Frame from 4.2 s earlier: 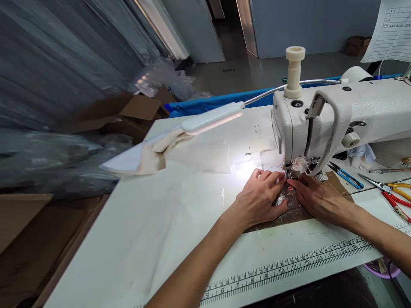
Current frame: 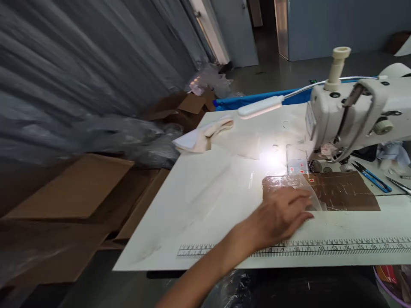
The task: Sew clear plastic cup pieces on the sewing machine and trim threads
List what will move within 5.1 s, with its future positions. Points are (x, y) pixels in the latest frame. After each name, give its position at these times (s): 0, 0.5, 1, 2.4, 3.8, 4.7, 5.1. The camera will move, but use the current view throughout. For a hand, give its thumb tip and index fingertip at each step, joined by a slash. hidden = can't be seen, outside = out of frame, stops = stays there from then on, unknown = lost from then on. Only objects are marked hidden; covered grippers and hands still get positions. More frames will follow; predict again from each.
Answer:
clear plastic cup piece: (303, 195) (313, 200) (304, 205) (308, 186) (307, 179) stops
left hand: (314, 217)/(314, 205) (310, 215)/(314, 204) (296, 207)/(301, 204) (306, 183)/(308, 187) (301, 177)/(298, 183) (307, 188)/(312, 189) (309, 188)/(312, 190)

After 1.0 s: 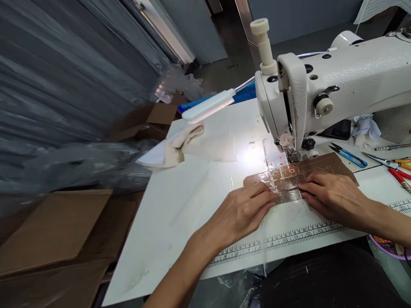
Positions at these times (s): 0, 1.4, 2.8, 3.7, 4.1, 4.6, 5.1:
clear plastic cup piece: (283, 198) (285, 178) (284, 172) stops
left hand: (273, 203)/(279, 199) (283, 176)/(285, 179) (276, 171)/(275, 178) (284, 181)/(289, 181) (286, 180)/(290, 182) (287, 184)/(290, 181) (286, 185)/(285, 170)
right hand: (302, 193)/(301, 191) (291, 184)/(288, 179) (302, 170)/(291, 171) (298, 173)/(284, 168) (298, 173)/(285, 167) (301, 181)/(287, 181) (301, 182)/(288, 180)

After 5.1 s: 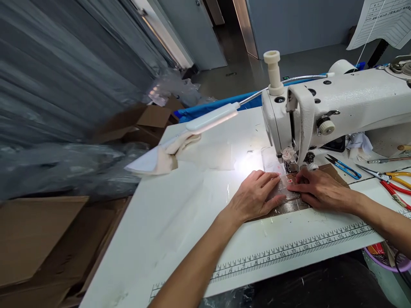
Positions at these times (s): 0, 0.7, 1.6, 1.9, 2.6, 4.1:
left hand: (285, 196)/(284, 181) (283, 193)/(283, 181) (285, 181)/(283, 168) (284, 180)/(283, 170) (283, 181)/(285, 170) (285, 199)/(287, 195)

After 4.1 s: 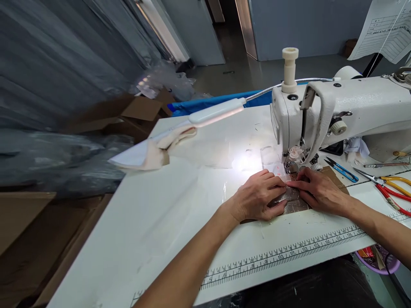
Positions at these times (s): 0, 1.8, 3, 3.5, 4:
clear plastic cup piece: (284, 188) (276, 177) hidden hidden (258, 98)
left hand: (284, 200)/(287, 196) (286, 191)/(282, 173) unknown
right hand: (298, 189)/(286, 185) (305, 167)/(305, 177) (304, 178)/(298, 179) (303, 180)/(292, 175) (304, 184)/(293, 182)

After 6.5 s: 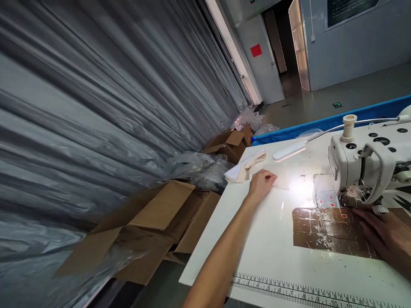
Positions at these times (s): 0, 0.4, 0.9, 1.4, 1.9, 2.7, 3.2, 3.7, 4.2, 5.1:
clear plastic cup piece: (281, 180) (279, 176) (294, 192) (317, 213) (360, 263) (326, 229) (328, 233) (329, 231) (333, 229) (338, 233)
clear plastic cup piece: hidden hidden hidden hidden hidden hidden hidden (277, 180) (300, 210) (313, 213)
left hand: (274, 176)/(275, 178) (275, 169)/(270, 174) (289, 185)/(284, 195) (306, 210)/(306, 208) (370, 270)/(362, 272) (288, 205)/(283, 204) (240, 192)/(239, 189) (268, 177)/(269, 177) (302, 197)/(294, 196) (313, 207)/(308, 201)

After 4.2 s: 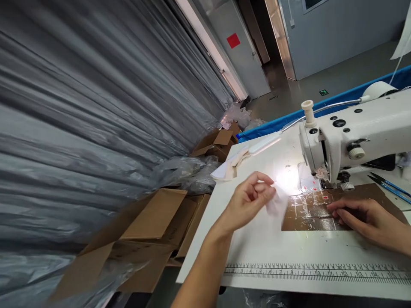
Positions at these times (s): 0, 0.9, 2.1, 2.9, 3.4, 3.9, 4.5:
clear plastic cup piece: (311, 212) (316, 214) (320, 221) (316, 207) stops
clear plastic cup piece: (276, 198) (293, 200) (314, 217) (314, 201) stops
left hand: (275, 187)/(272, 187) (291, 195)/(289, 189) (318, 217)/(310, 211) (305, 184)/(311, 183) (313, 201)/(310, 185) unknown
right hand: (333, 213)/(323, 210) (331, 211)/(325, 211) (322, 237)/(307, 211) (326, 191)/(328, 195) (326, 189)/(327, 191) (332, 201)/(334, 199) (327, 202)/(321, 200)

